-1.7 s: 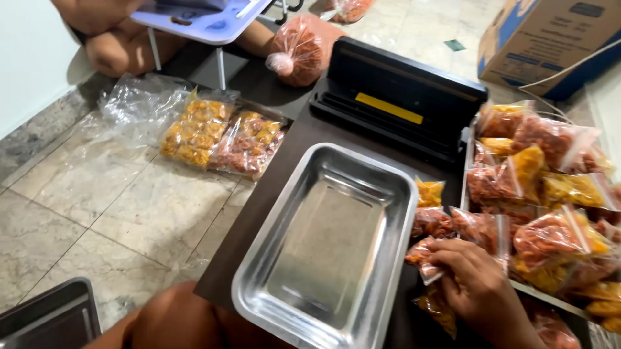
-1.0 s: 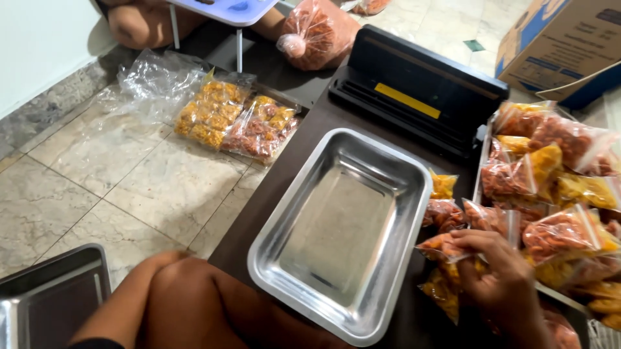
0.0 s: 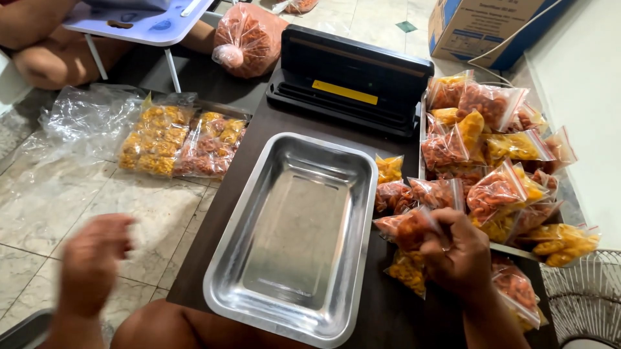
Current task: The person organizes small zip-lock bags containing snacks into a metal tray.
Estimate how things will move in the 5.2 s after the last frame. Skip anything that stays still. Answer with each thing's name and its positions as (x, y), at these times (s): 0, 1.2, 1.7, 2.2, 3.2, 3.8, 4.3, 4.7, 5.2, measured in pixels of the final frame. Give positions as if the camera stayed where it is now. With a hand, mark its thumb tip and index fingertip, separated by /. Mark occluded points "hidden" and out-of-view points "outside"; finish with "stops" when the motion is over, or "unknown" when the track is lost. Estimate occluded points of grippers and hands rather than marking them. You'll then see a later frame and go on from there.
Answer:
rectangular steel tray: (293, 238) (293, 238) (293, 238) (293, 238) (293, 238) (293, 238) (305, 226) (307, 224) (306, 214)
zip bag of red snacks: (408, 228) (358, 199) (357, 191) (334, 148) (326, 136) (323, 146) (298, 165) (297, 159) (294, 156)
zip bag of red snacks: (437, 194) (437, 194) (437, 194) (437, 194) (437, 194) (437, 194) (437, 194) (437, 194) (425, 177)
left hand: (127, 224)/(141, 226) (336, 209)/(355, 182) (339, 189)/(354, 174) (327, 151)/(334, 140) (317, 150)/(324, 140) (296, 145)/(305, 111) (276, 118)/(282, 128) (278, 131)/(272, 140) (273, 128)/(269, 138)
right hand: (429, 232)/(430, 220) (363, 231)/(378, 207) (375, 223)/(377, 191) (359, 139)/(368, 118) (345, 143)/(351, 121) (335, 153)/(342, 146) (308, 189)/(311, 163) (298, 204)/(296, 173) (410, 180)/(426, 152)

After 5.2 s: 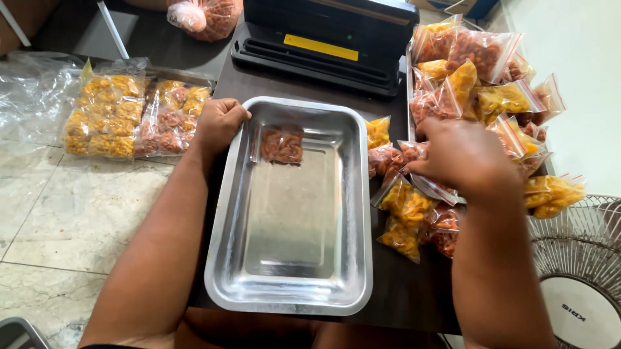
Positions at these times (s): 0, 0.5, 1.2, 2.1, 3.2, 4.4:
rectangular steel tray: (293, 204) (300, 203) (310, 214) stops
zip bag of red snacks: (415, 154) (424, 133) (355, 70) (393, 122) (382, 131) (363, 135)
left hand: (248, 112)/(244, 124) (243, 113)/(244, 126) (324, 91)/(327, 78) (368, 127)/(372, 95) (381, 159)/(366, 96) (337, 152)/(339, 117)
right hand: (409, 167)/(425, 134) (441, 136)/(436, 126) (383, 94)/(407, 113) (425, 93)/(422, 105) (397, 137)/(400, 111) (383, 166)/(404, 62)

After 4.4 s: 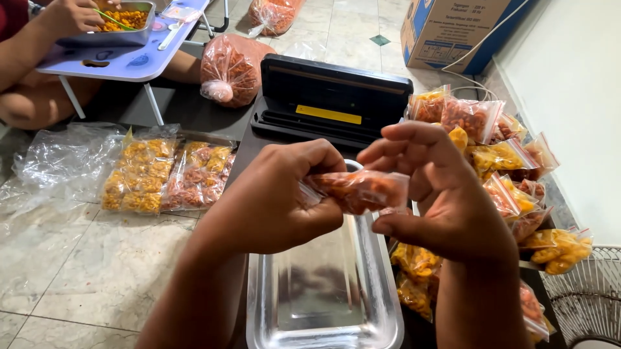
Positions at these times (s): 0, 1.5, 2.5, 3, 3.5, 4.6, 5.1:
rectangular steel tray: (322, 264) (322, 264) (322, 264) (322, 264) (322, 264) (308, 236) (307, 230)
zip bag of red snacks: (357, 191) (346, 174) (298, 233) (295, 225) (285, 225) (284, 211) (284, 211)
zip bag of yellow snacks: (377, 185) (377, 185) (377, 185) (377, 185) (377, 185) (374, 190) (383, 162)
left hand: (338, 204)/(339, 174) (349, 189)/(353, 114) (284, 93)/(270, 60) (169, 87)/(179, 33) (134, 80)/(149, 39) (255, 151)/(259, 158) (248, 136)/(242, 147)
right hand: (377, 216)/(389, 130) (381, 191)/(392, 134) (307, 220)/(303, 215) (307, 236)/(303, 231) (307, 235)/(283, 215) (385, 187)/(376, 177) (389, 155)/(395, 146)

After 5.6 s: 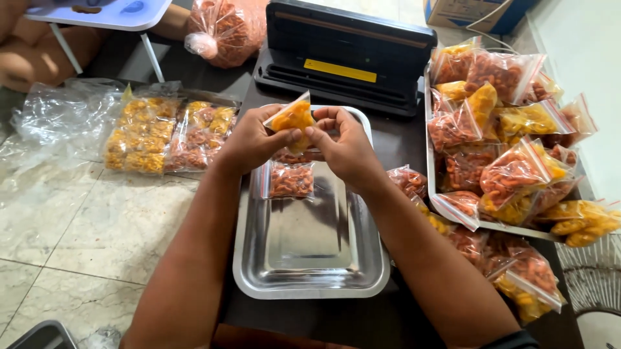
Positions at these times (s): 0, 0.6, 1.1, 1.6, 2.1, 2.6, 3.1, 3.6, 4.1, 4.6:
zip bag of yellow snacks: (293, 119) (293, 135) (302, 136) (299, 139) (287, 141) (288, 155) (298, 131) (295, 114) (300, 122) (328, 136)
left hand: (298, 135)/(299, 126) (300, 140)/(300, 127) (297, 134)/(302, 126) (294, 134)/(288, 128) (288, 135)/(284, 107) (302, 143)/(296, 121) (295, 143)/(299, 131) (298, 137)/(290, 106) (301, 143)/(298, 90) (271, 104)/(277, 92)
right hand: (310, 128)/(311, 119) (308, 144)/(305, 142) (306, 137)/(301, 134) (321, 121)/(316, 126) (308, 143)/(305, 128) (298, 156)/(299, 138) (319, 133)/(318, 121) (312, 135)/(316, 111) (324, 121)/(332, 116) (350, 123)/(347, 124)

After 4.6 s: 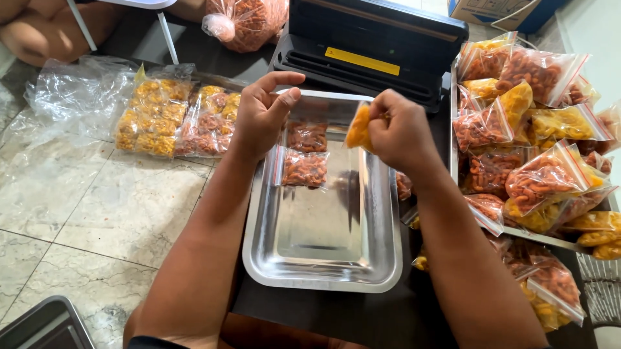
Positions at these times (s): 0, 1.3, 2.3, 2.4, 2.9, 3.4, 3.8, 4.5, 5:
zip bag of yellow snacks: (360, 128) (322, 147) stops
zip bag of red snacks: (404, 184) (404, 184) (317, 130) (310, 125) (317, 118) (310, 125) (310, 135) (319, 126) (322, 127)
left hand: (297, 93)/(302, 81) (298, 94)/(301, 95) (314, 131)/(316, 115) (315, 128)/(314, 121) (309, 134)/(308, 109) (314, 132)/(312, 120) (311, 137)/(317, 126) (317, 143)/(321, 122) (316, 137)/(326, 134)
right hand: (375, 117)/(372, 117) (418, 162)/(413, 136) (312, 148)/(323, 127) (316, 136)/(323, 116) (325, 129)/(323, 109) (313, 146)/(319, 126) (324, 132)/(327, 137) (325, 140)/(336, 118) (335, 135)/(344, 116)

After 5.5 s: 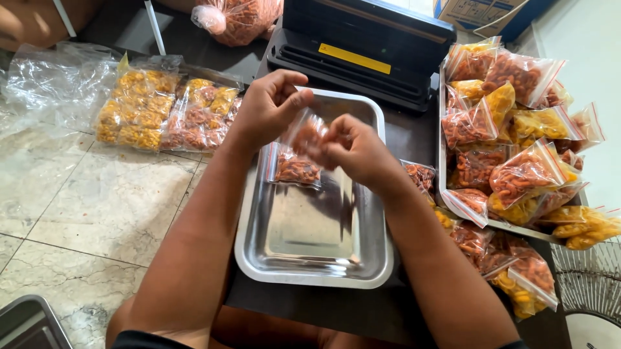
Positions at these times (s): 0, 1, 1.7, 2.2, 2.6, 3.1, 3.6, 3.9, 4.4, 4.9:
rectangular steel tray: (316, 188) (316, 188) (320, 181) (325, 171) stops
zip bag of red snacks: (310, 139) (305, 187) stops
zip bag of red snacks: (419, 176) hidden (407, 174) (407, 162) (377, 89) (331, 124) (334, 130) (327, 135) (338, 128) (332, 126)
left hand: (310, 95)/(308, 86) (308, 80)/(305, 71) (272, 98)/(263, 117) (263, 85)/(253, 96) (332, 122)/(335, 68) (333, 145)/(340, 128) (325, 116)/(325, 111) (319, 125)/(321, 115) (336, 147)/(331, 139) (332, 115)/(329, 130)
right hand: (326, 149)/(328, 142) (380, 166)/(374, 141) (419, 166)/(410, 156) (416, 141)/(407, 139) (404, 97)/(402, 96) (347, 122)/(352, 99) (333, 138)/(337, 131) (338, 131)/(341, 124) (342, 131)/(348, 112) (344, 126)/(357, 94)

